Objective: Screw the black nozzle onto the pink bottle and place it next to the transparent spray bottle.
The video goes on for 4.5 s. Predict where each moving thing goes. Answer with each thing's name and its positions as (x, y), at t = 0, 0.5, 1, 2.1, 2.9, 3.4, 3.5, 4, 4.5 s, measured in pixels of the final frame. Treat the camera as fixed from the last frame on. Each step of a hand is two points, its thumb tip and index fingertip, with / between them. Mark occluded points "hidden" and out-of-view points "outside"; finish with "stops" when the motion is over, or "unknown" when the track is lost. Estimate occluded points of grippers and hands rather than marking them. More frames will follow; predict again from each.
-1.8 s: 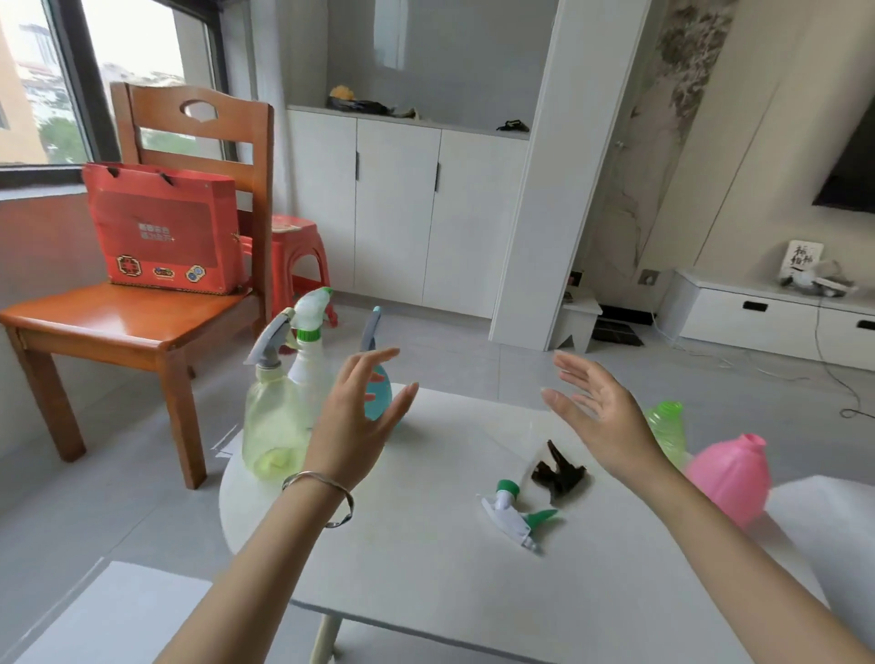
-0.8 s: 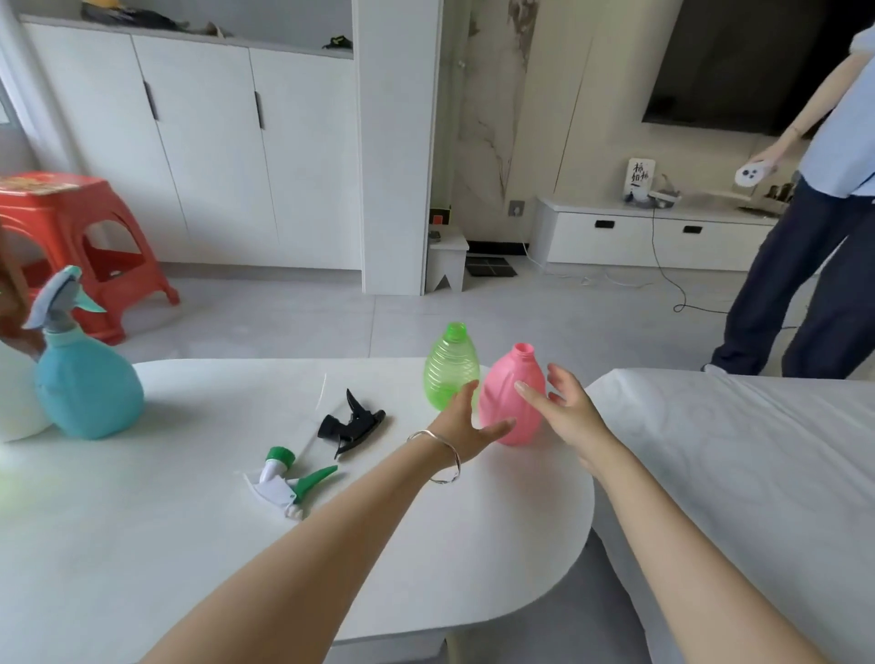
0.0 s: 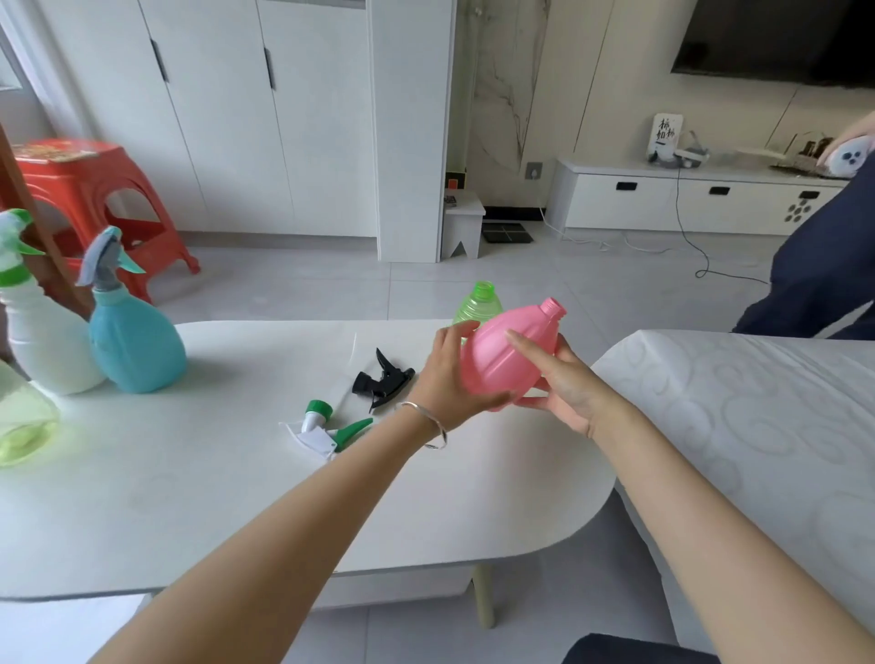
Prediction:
pink bottle: (510, 352) (268, 370) (197, 397) (192, 385) (171, 389) (180, 401) (194, 405) (217, 392) (224, 383)
black spray nozzle: (384, 382) (384, 382) (383, 384) (390, 344) (389, 339) (376, 347) (363, 356) (322, 341) (330, 320)
left hand: (511, 396)/(477, 325) (278, 416)/(245, 338) (197, 434)/(179, 369) (195, 416)/(172, 361) (169, 422)/(156, 361) (176, 434)/(165, 367) (170, 430)/(177, 367) (151, 366)/(203, 381) (163, 357)/(217, 380)
right hand: (508, 335)/(516, 322) (359, 365)/(365, 348) (362, 396)/(370, 367) (381, 316)/(373, 330) (376, 309)/(366, 323) (360, 315)/(351, 333) (340, 327)/(334, 342) (285, 346)/(284, 332) (279, 318)/(292, 310)

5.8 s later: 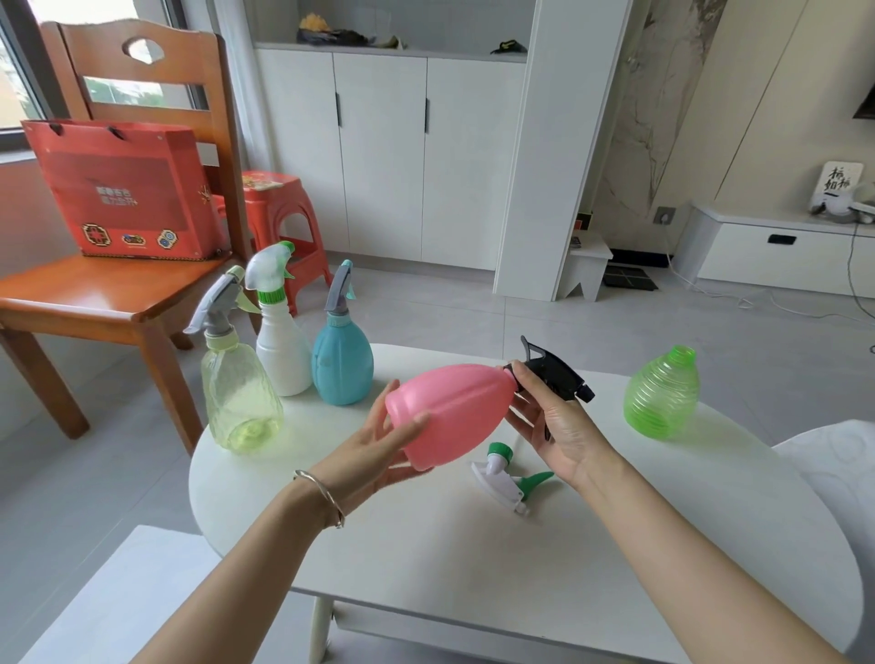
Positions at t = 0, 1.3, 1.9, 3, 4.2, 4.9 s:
pink bottle: (453, 412) (462, 427) (450, 462) (293, 396) (310, 420) (310, 417)
black spray nozzle: (552, 374) (548, 361) (515, 365) (312, 283) (316, 339) (302, 335)
left hand: (428, 405)/(426, 386) (443, 434)/(453, 428) (439, 453)/(450, 455) (274, 392)/(267, 351) (253, 400)/(217, 374) (223, 372)/(175, 344)
right hand: (513, 369)/(510, 368) (518, 364)/(508, 355) (491, 379)/(473, 368) (275, 430)/(311, 356) (286, 444)/(330, 381) (298, 440)/(344, 360)

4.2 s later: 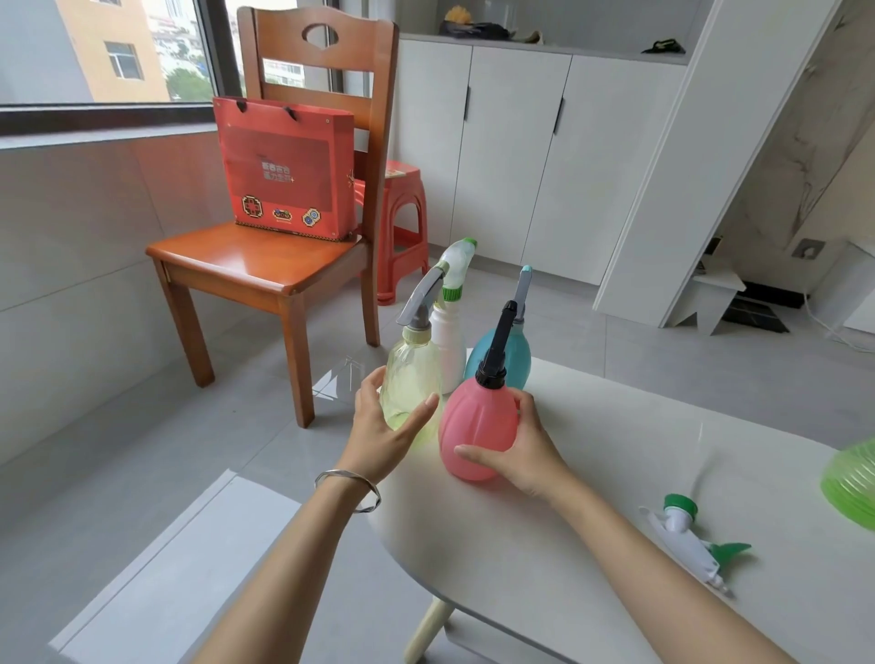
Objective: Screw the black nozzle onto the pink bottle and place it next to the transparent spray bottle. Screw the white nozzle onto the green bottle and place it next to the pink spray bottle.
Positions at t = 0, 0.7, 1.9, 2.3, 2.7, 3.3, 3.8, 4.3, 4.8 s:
green ribbed bottle: (853, 483) (853, 483) (853, 483) (866, 452) (728, 418) (601, 444) (596, 442) (589, 431) (598, 451)
white nozzle with green trigger: (692, 542) (692, 542) (692, 542) (692, 542) (692, 542) (680, 526) (831, 457) (849, 485) (858, 491)
left hand: (435, 399)/(392, 364) (440, 372)/(385, 333) (873, 437)/(830, 431) outside/(851, 424) (795, 452)/(737, 392) (655, 474)/(587, 406) (648, 467)/(585, 413) (636, 447)/(584, 414) (656, 472)/(590, 425)
right hand: (456, 450)/(497, 389) (484, 452)/(526, 373) outside outside (869, 458)/(804, 448) (676, 555)/(678, 496) (865, 445)/(831, 431) (871, 453)/(830, 459) (860, 457)/(840, 474)

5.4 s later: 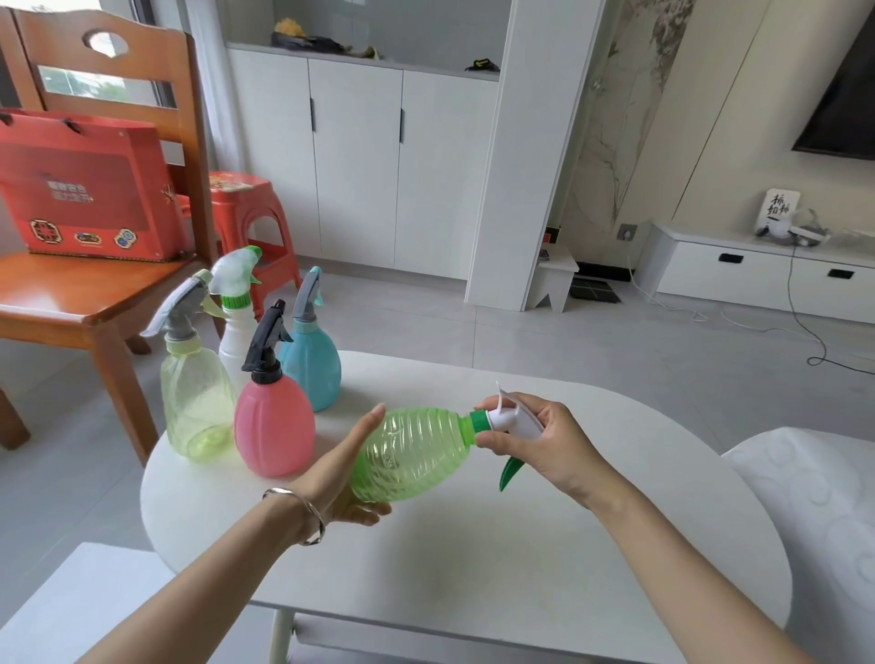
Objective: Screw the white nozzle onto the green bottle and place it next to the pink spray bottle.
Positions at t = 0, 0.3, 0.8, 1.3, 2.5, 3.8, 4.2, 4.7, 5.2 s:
green ribbed bottle: (412, 452) (420, 432) (414, 434) (415, 421) (434, 472) (433, 462) (439, 447) (335, 389) (164, 406)
white nozzle with green trigger: (511, 424) (525, 415) (512, 437) (511, 441) (527, 442) (483, 366) (486, 353) (380, 263) (180, 272)
left hand: (390, 412)/(402, 461) (410, 422)/(404, 404) (395, 411)/(390, 364) (398, 440)/(383, 377) (418, 457)/(429, 431) (433, 441)/(449, 447) (449, 443)/(457, 436) (341, 404)/(340, 356) (122, 426)/(129, 349)
right hand: (477, 440)/(479, 414) (493, 420)/(491, 399) (481, 428)/(480, 420) (489, 427)/(476, 430) (496, 432)/(512, 460) (467, 378)/(452, 382) (477, 364)/(455, 369) (387, 391)/(379, 356) (175, 452)/(213, 369)

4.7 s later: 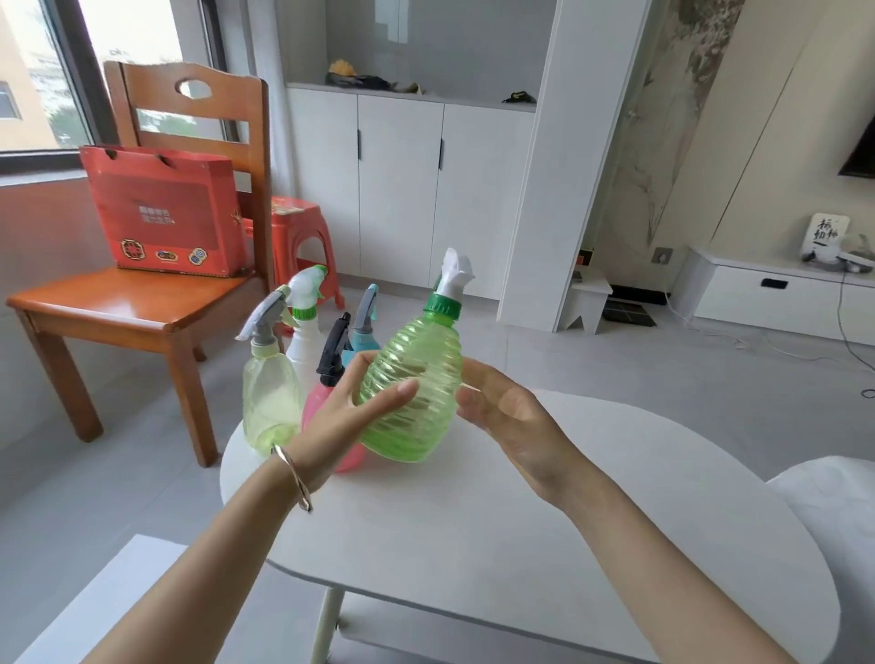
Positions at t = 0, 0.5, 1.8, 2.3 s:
green ribbed bottle: (409, 386) (264, 396) (270, 462) (271, 460)
white nozzle with green trigger: (451, 281) (289, 285) (279, 382) (279, 381)
left hand: (418, 397)/(411, 359) (243, 408)/(241, 348) (275, 461)/(256, 427) (281, 458)/(254, 427)
right hand: (451, 390)/(440, 362) (274, 434)/(303, 367) (262, 487)/(297, 429) (274, 481)/(305, 427)

